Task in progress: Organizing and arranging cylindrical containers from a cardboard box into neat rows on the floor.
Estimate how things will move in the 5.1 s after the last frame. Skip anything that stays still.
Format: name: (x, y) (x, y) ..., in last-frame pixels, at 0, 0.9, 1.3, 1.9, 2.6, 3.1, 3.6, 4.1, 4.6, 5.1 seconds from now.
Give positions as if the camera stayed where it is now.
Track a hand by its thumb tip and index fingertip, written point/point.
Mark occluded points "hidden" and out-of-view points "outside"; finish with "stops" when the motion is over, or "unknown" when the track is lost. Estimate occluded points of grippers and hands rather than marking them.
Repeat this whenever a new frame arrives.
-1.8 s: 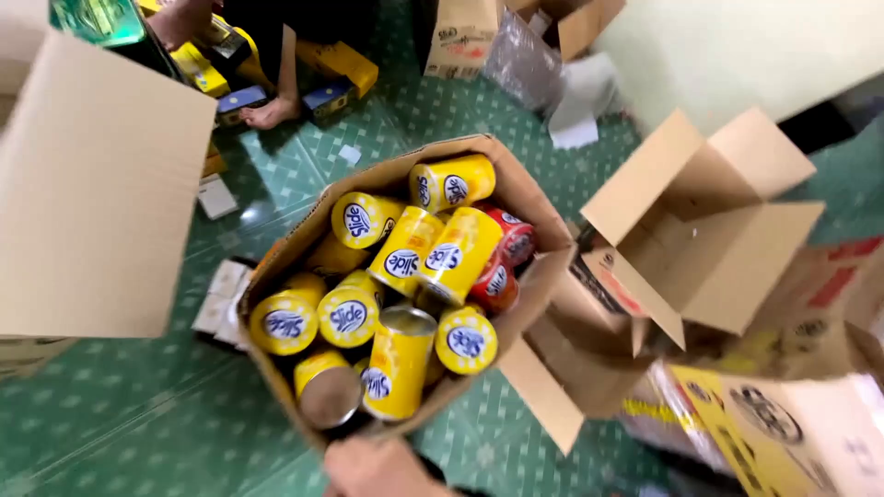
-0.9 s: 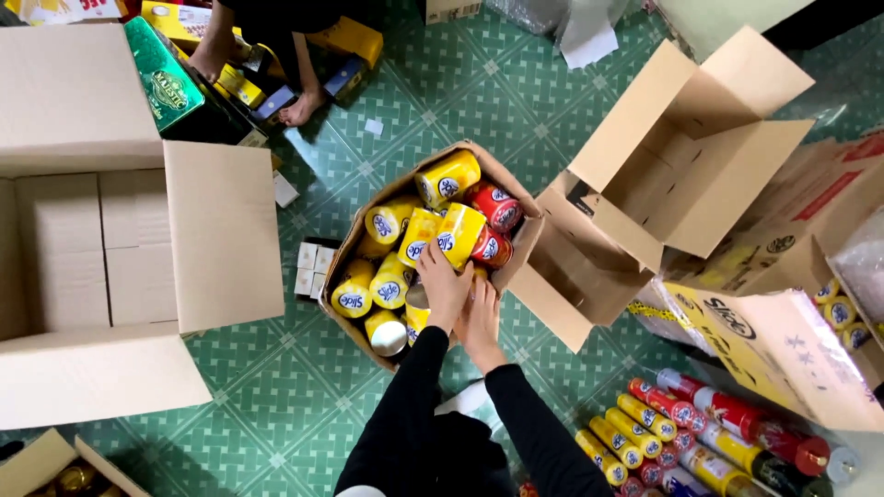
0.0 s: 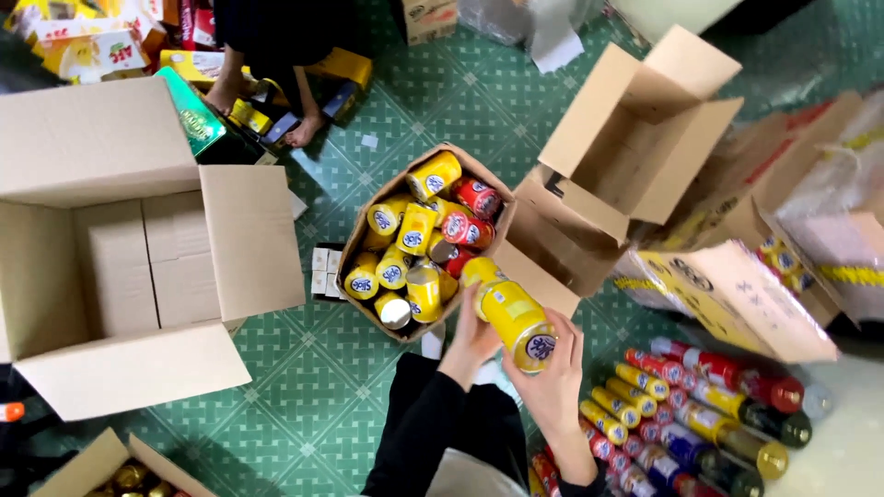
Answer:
yellow Slide chip can: (481, 276) (590, 369) (607, 403) (627, 397) (618, 351) (625, 343) stops
yellow Slide chip can: (518, 324) (610, 425) (650, 450) (666, 426) (638, 363) (645, 356) (642, 358) (647, 359) stops
left hand: (482, 280)/(506, 286) (605, 373)/(603, 391) (617, 407)/(612, 427) (644, 399)/(631, 410) (628, 346)/(628, 362) (637, 340)/(641, 358) (644, 340)/(644, 359) (645, 342)/(628, 355) (655, 358)/(664, 338) (548, 337)/(540, 312)
right hand: (508, 350)/(548, 316) (600, 437)/(657, 434) (647, 458)/(707, 462) (672, 431)/(707, 436) (639, 369)/(669, 366) (650, 362)/(671, 356) (649, 361)/(669, 356) (653, 359)/(677, 354) (666, 365)/(673, 347) (552, 347)/(550, 319)

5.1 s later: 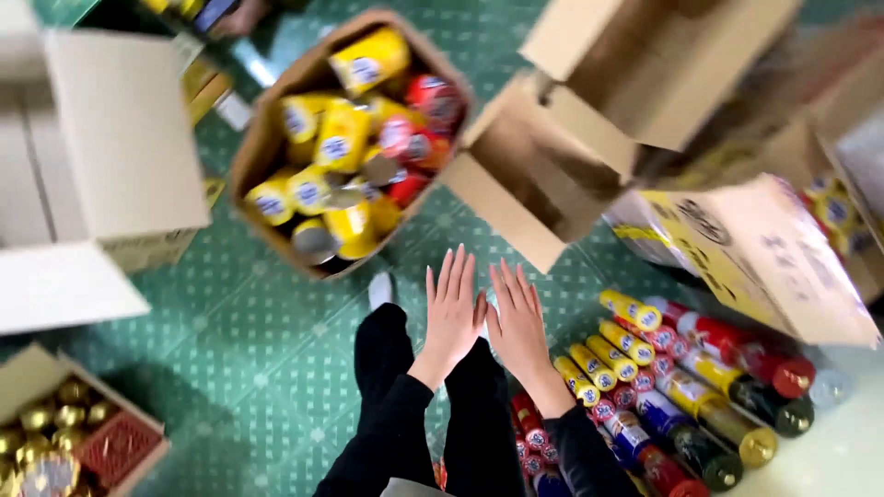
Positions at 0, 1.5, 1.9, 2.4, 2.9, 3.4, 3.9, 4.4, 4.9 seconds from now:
yellow Slide chip can: (352, 228) (329, 179) (368, 187) (380, 195) (445, 268) (577, 433) (607, 423) (596, 366) (618, 347)
yellow Slide chip can: (341, 137) (341, 137) (341, 137) (344, 136) (371, 197) (525, 360) (571, 361) (585, 326) (598, 320)
left hand: (482, 292)/(474, 257) (342, 192)/(296, 141) (345, 187)/(322, 142) (318, 160)/(354, 107) (363, 213)/(357, 148) (535, 367)/(537, 339) (593, 367)/(574, 345) (599, 330)/(585, 315) (611, 330)/(599, 315)
right hand: (489, 306)/(490, 268) (356, 188)/(373, 155) (340, 200)/(373, 156) (343, 206)/(373, 180) (404, 272)/(458, 242) (546, 420)/(605, 423) (592, 411)/(632, 419) (584, 354)/(606, 366) (613, 332)/(623, 349)

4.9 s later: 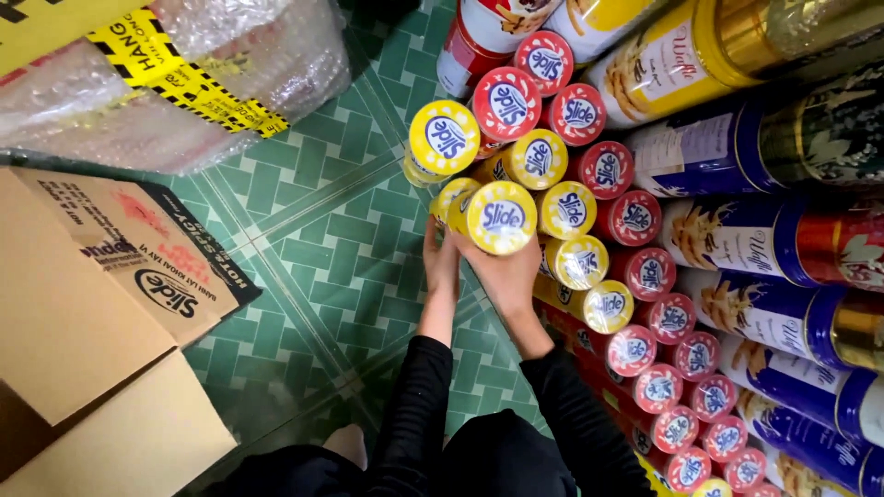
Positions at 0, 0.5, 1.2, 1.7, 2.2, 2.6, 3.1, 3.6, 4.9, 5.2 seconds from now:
yellow Slide chip can: (497, 218) (490, 198) (483, 191) stops
yellow Slide chip can: outside outside outside outside outside outside outside hidden outside (459, 347)
yellow Slide chip can: outside outside outside outside outside outside outside hidden outside (529, 426)
left hand: (458, 215)/(430, 215) (440, 210)/(440, 208) (441, 242)/(427, 231) unknown
right hand: (451, 235)/(506, 206) (449, 217)/(500, 189) (459, 273)/(509, 238) unknown

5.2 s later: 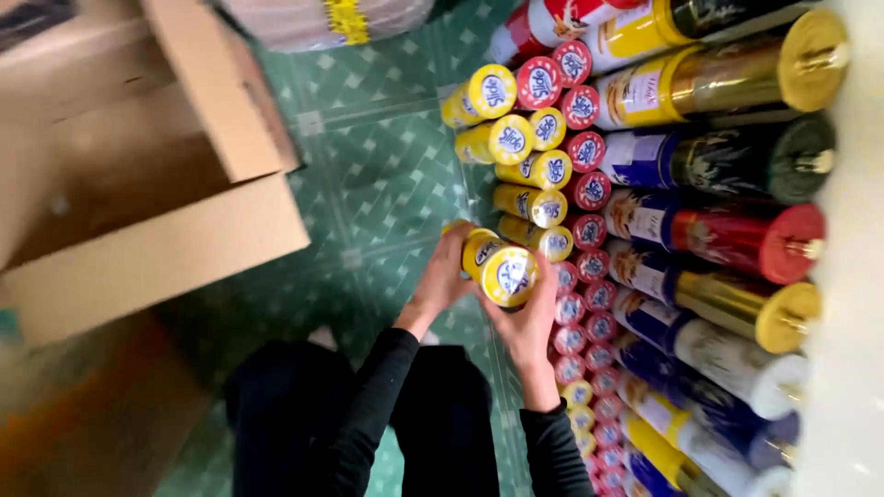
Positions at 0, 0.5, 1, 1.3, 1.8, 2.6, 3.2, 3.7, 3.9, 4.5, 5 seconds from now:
yellow Slide chip can: (459, 235) (486, 195) (490, 180) (489, 180) (486, 178) (475, 184) stops
yellow Slide chip can: (500, 269) (508, 208) (513, 189) stops
left hand: (478, 284)/(473, 228) (490, 217)/(484, 176) (497, 205)/(482, 167) (496, 203)/(481, 166) (495, 205)/(479, 169) (422, 258)/(413, 231) outside outside outside outside outside
right hand: (473, 292)/(539, 252) (491, 225)/(516, 185) (495, 206)/(523, 172) (498, 207)/(524, 170) (496, 208)/(522, 171) (409, 272)/(424, 225) outside outside outside outside outside

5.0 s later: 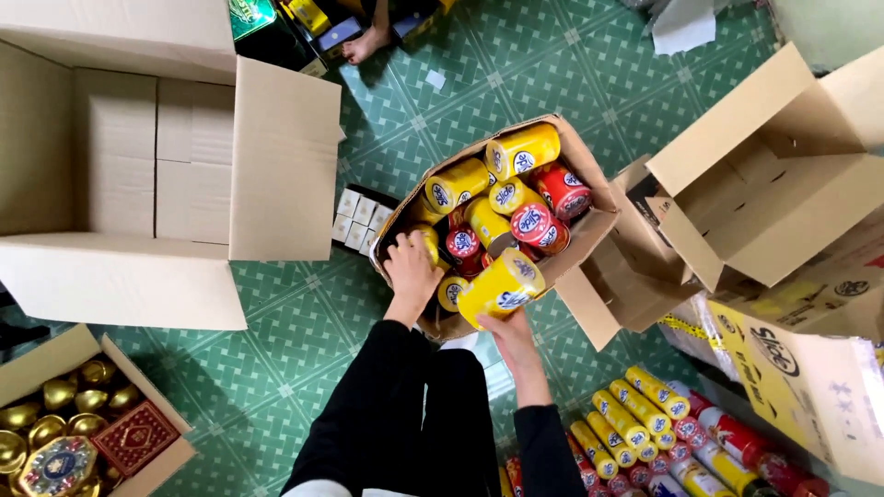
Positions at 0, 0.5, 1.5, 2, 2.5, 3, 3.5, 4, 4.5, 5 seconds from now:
yellow Slide chip can: (500, 289) (553, 312) outside outside (600, 455) (598, 440) (598, 438) (616, 447) (607, 445) (607, 445)
yellow Slide chip can: (423, 244) (469, 280) (602, 474) (570, 480) (571, 422) (573, 410) (573, 407) (594, 416) (585, 416) (585, 416)
left hand: (438, 272)/(417, 238) (495, 312)/(465, 247) outside outside (595, 456)/(617, 441) (592, 441)/(610, 426) (589, 438)/(611, 424) (622, 454)/(635, 452) outside outside/(601, 496)
right hand: (474, 317)/(496, 285) (508, 330)/(544, 299) outside outside (609, 465)/(638, 472) (606, 447)/(628, 458) (607, 447)/(629, 455) (631, 459)/(642, 455) outside/(686, 496) outside/(597, 485)

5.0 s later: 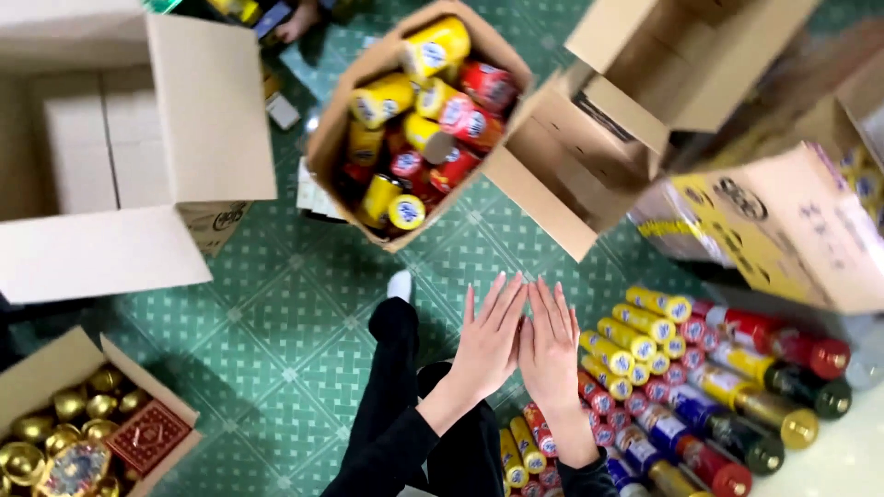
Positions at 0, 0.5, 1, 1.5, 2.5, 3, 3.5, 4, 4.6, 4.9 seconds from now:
yellow Slide chip can: (437, 48) (437, 48) (437, 48) (443, 36) (520, 96) (638, 394) (661, 477) (613, 408) (605, 387) (602, 379)
yellow Slide chip can: (383, 99) (383, 99) (383, 99) (391, 88) (435, 113) (580, 339) (623, 435) (586, 378) (582, 363) (585, 361)
left hand: (526, 324)/(529, 289) (395, 196)/(398, 158) (408, 113)/(403, 75) (405, 97)/(372, 108) (451, 131)/(416, 89) (582, 377)/(604, 331) (611, 450)/(641, 425) (575, 385)/(600, 371) (573, 370)/(587, 350) (577, 370)/(591, 352)
right hand: (526, 321)/(529, 288) (408, 203)/(409, 170) (406, 105)/(406, 76) (428, 70)/(410, 27) (497, 93)/(568, 46) (615, 397)/(690, 406) (647, 472)/(696, 488) (603, 402)/(633, 420) (597, 383)/(626, 393) (594, 375)/(624, 383)

